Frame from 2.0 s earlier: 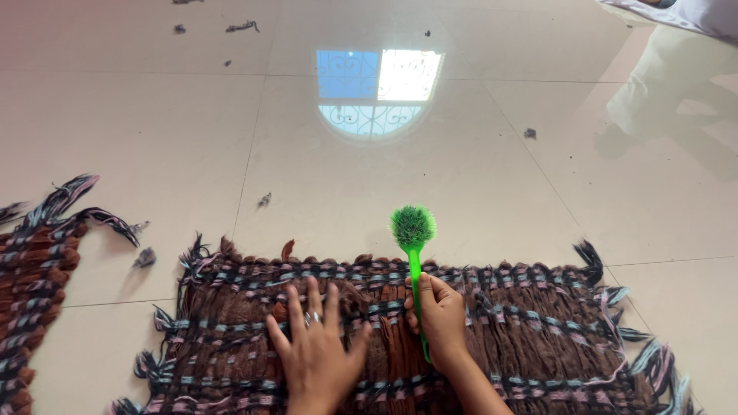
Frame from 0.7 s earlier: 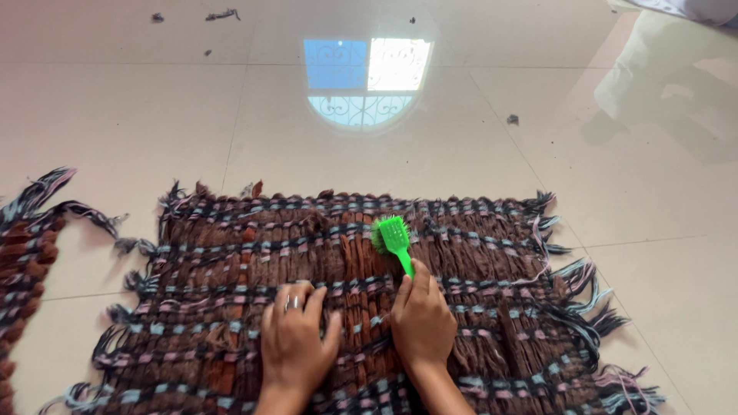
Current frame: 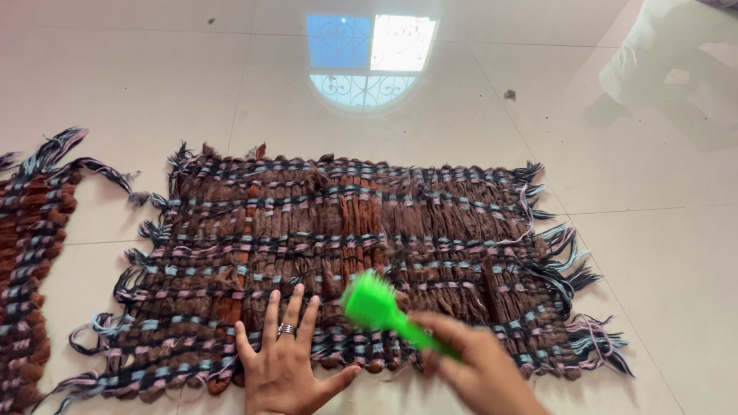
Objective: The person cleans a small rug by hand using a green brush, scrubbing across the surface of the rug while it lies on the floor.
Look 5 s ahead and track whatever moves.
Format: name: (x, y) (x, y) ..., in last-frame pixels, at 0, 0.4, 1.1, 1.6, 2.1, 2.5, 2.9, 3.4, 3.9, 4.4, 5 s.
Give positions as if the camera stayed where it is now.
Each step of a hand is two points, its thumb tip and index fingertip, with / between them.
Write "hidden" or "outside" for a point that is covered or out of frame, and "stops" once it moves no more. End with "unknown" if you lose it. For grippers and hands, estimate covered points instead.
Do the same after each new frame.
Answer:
green scrub brush: (406, 327) (460, 314) (438, 300) (442, 293) (436, 287) (500, 266) (492, 270) (455, 275) (401, 317) (422, 301) (470, 271)
left hand: (355, 370)/(312, 296) (346, 369)/(307, 298) (344, 366)/(299, 294) (343, 365)/(299, 295) (345, 366)/(300, 295) (344, 366)/(299, 294) (346, 367)/(301, 296) (335, 361)/(285, 298) (328, 366)/(286, 303) stops
right hand: (424, 355)/(410, 318) (481, 330)/(461, 303) (451, 309)/(450, 291) (452, 303)/(454, 285) (446, 302)/(447, 284) (500, 285)/(503, 266) (501, 284)/(503, 266) (460, 293)/(460, 275) (413, 326)/(411, 304) (430, 308)/(428, 290) (468, 286)/(470, 269)

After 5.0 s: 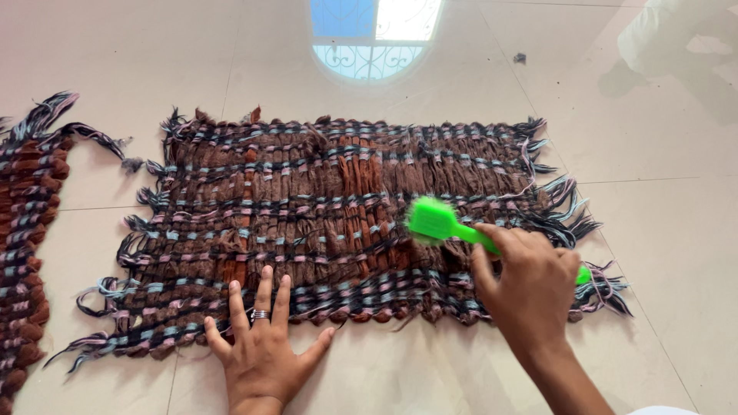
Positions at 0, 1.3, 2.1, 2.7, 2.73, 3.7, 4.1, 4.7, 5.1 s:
green scrub brush: (468, 234) (410, 288) (453, 245) (395, 295) (406, 283) (362, 300) (404, 256) (373, 291) (452, 235)
right hand: (466, 249)/(468, 232) (413, 290)/(418, 273) (454, 252)/(467, 242) (403, 299)/(406, 290) (417, 286)/(422, 278) (393, 309)/(380, 283) (412, 269)/(413, 249) (374, 298)/(387, 283) (459, 236)/(466, 228)

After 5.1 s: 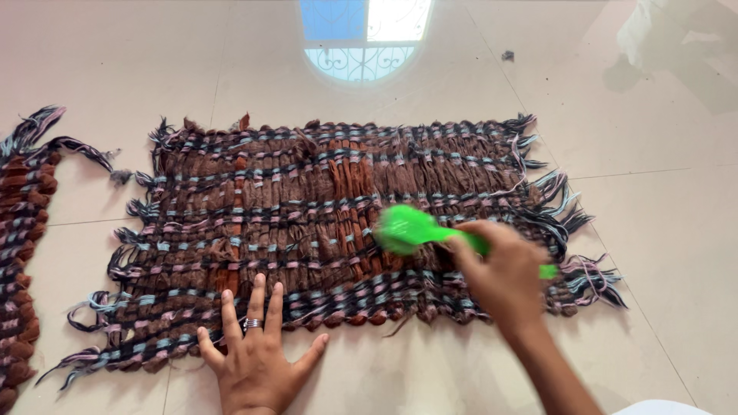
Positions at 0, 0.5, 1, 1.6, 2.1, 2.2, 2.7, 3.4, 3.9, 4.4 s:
green scrub brush: (445, 235) (465, 229) (369, 308) (378, 253) (439, 211) (395, 247) (378, 248) (448, 230) (436, 245) (401, 249)
brown woven rug with fringe: (340, 222) (340, 222) (340, 238) stops
left hand: (324, 339)/(276, 280) (325, 336)/(279, 274) (314, 329)/(278, 310) (316, 319)/(288, 272) stops
right hand: (451, 236)/(459, 227) (468, 236)/(474, 231) (380, 316)/(369, 302) (388, 264)/(386, 253) (453, 222)/(453, 214) (418, 248)/(416, 240) (398, 254)/(399, 242) (458, 235)/(467, 230) (448, 249)/(458, 242) (409, 254)/(417, 246)

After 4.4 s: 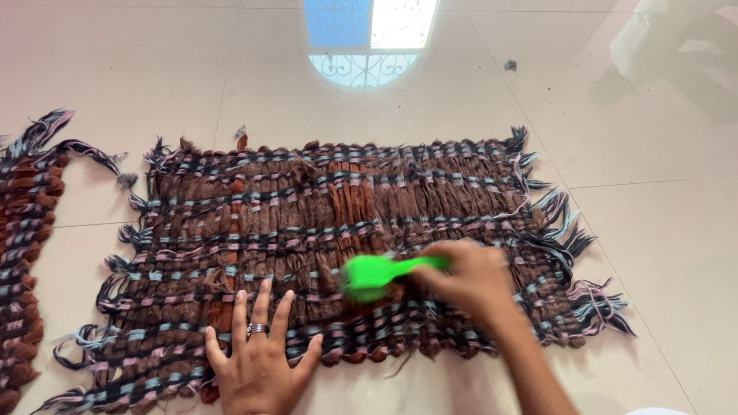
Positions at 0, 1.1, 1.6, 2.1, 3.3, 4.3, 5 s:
green scrub brush: (404, 266) (412, 265) (415, 263) (392, 281) (406, 240) (386, 262) (371, 277)
right hand: (413, 272)/(420, 262) (429, 270)/(437, 258) (430, 267)/(439, 252) (410, 285)/(421, 275) (417, 256)/(429, 247) (406, 268)/(414, 260) (384, 281)/(396, 275)

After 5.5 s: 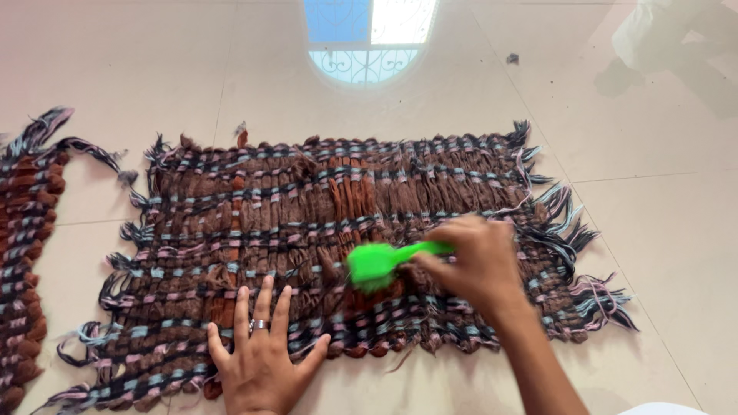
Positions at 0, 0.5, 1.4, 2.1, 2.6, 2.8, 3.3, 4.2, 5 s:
green scrub brush: (406, 252) (410, 234) (470, 198) (403, 227) (395, 236) (468, 197) (470, 197) (454, 216) (400, 223)
left hand: (324, 340)/(286, 284) (326, 342)/(329, 304) (329, 299)/(310, 245) stops
right hand: (418, 257)/(429, 248) (423, 241)/(436, 232) (488, 204)/(492, 204) (426, 236)/(419, 229) (418, 243)/(414, 242) (481, 205)/(482, 198) (484, 209)/(485, 202) (472, 224)/(469, 217) (419, 221)/(418, 220)

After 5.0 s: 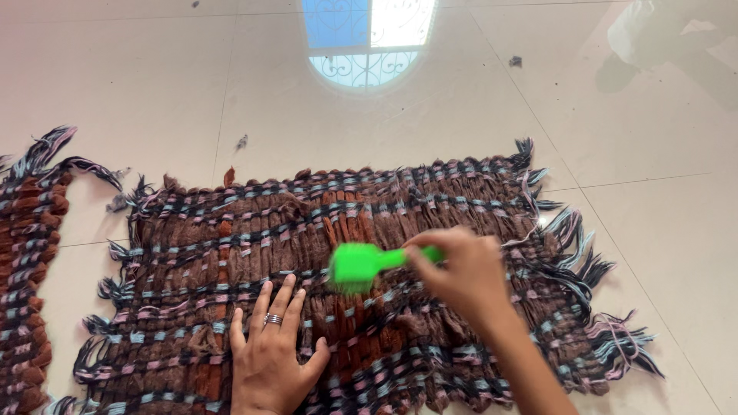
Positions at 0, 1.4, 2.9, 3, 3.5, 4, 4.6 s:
green scrub brush: (392, 258) (473, 217) (403, 258) (457, 236) (409, 258) (398, 266) (413, 260)
right hand: (413, 256)/(412, 254) (483, 224)/(488, 216) (430, 262)/(426, 258) (482, 238)/(483, 234) (430, 263)/(430, 263) (416, 269)/(418, 274) (428, 262)/(431, 261)

